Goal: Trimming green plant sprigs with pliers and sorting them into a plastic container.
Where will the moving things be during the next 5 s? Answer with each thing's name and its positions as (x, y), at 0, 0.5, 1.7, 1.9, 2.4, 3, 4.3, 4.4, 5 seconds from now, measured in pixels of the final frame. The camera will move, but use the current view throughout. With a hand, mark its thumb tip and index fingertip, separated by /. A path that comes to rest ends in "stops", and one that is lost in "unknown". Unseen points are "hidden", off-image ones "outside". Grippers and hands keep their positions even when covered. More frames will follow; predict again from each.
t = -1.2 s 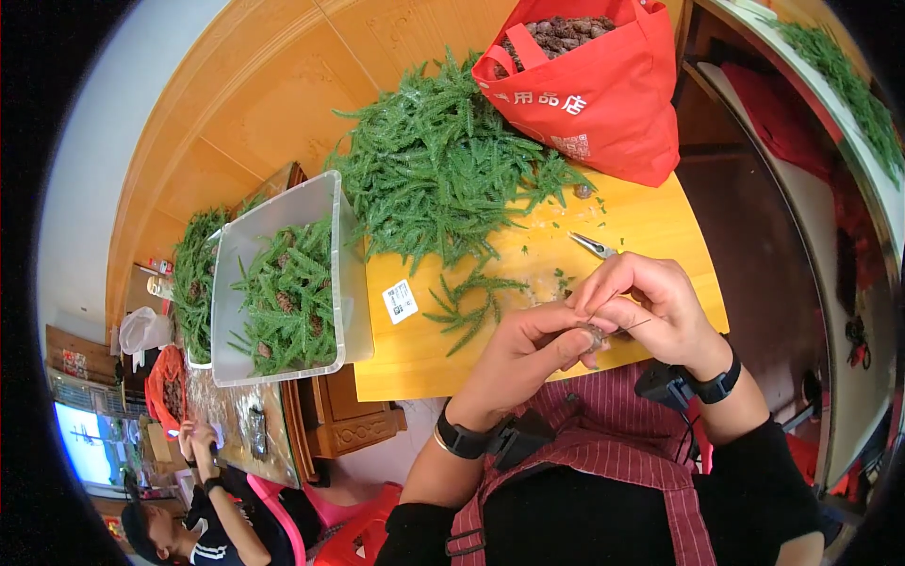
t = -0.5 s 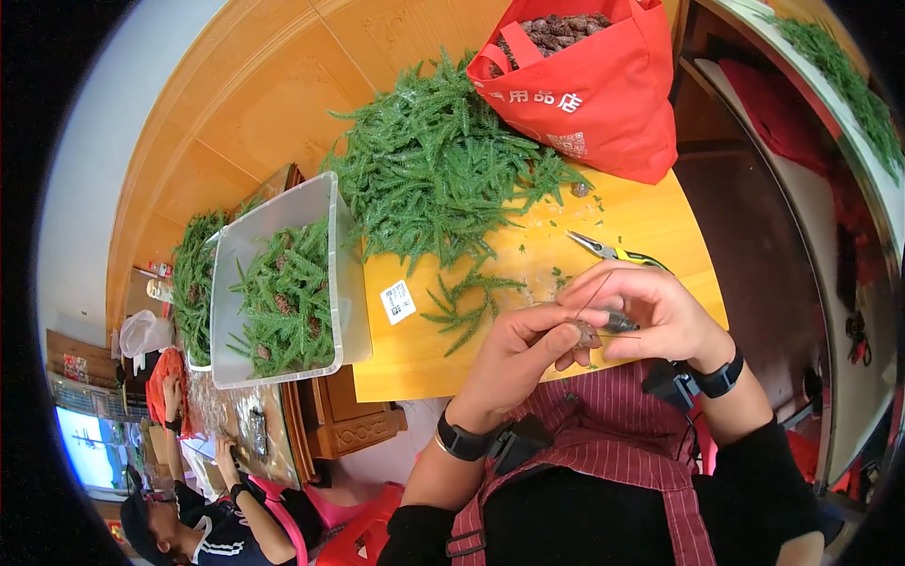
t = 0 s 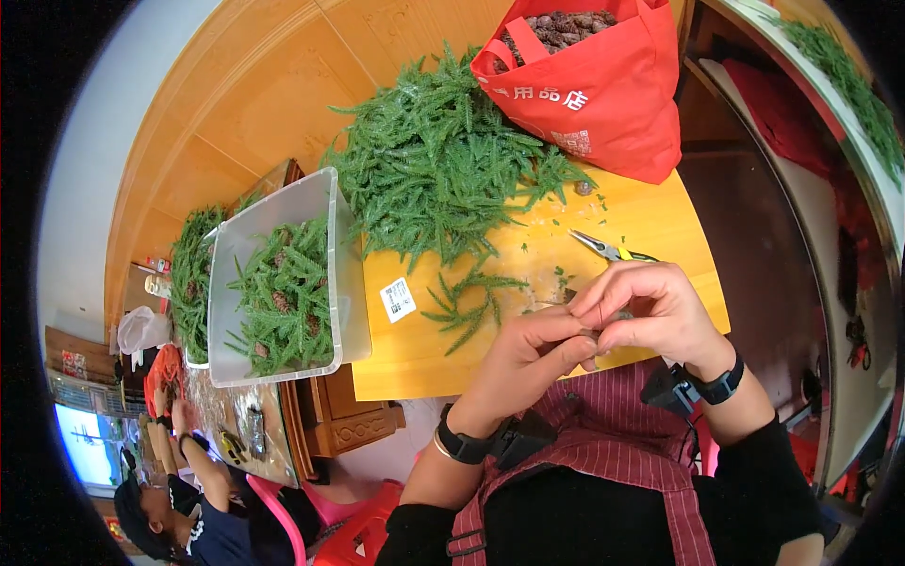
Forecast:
yellow and black needle-nose pliers: (619, 255) (619, 255) (626, 263) (666, 265) (660, 317) (658, 320) (653, 330) stops
small pine cone with wire: (588, 338) (589, 333) (561, 324) (553, 324) (562, 328) (564, 331) (555, 338) (556, 337) (561, 327)
left hand: (591, 345)/(598, 347) (592, 342)/(598, 323) (553, 326)/(547, 308) (544, 328)/(538, 309) (553, 332)/(547, 312) (549, 335)/(546, 314) (560, 342)/(542, 319) (561, 342)/(543, 319) (550, 322)/(549, 306)
right hand: (601, 340)/(595, 324) (605, 334)/(608, 322) (645, 284)/(650, 264) (684, 289)/(694, 281) (673, 351)/(698, 337) (674, 340)/(692, 333) (663, 351)/(682, 343) (663, 350)/(682, 342) (661, 344)/(687, 346)

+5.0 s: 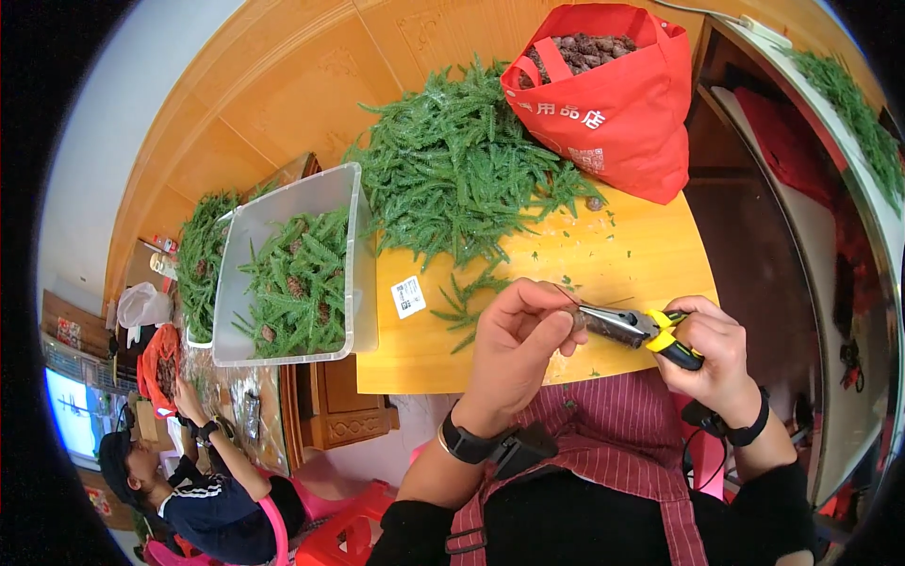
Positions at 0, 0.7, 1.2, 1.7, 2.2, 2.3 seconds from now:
yellow and black needle-nose pliers: (655, 331) (659, 313) (649, 270) (643, 264) stops
small pine cone with wire: (571, 321) (542, 294) (542, 295) (588, 317) (596, 311) (596, 313)
left hand: (562, 316)/(562, 302) (559, 307)/(534, 290) (559, 308)/(536, 265) (586, 331)/(556, 292) (512, 311)/(495, 290) (509, 311)/(493, 290)
right hand: (662, 348)/(686, 350) (670, 351)/(692, 344) (659, 294)/(672, 287) (621, 323)/(605, 294) (608, 309)/(601, 292) (607, 311)/(599, 294)

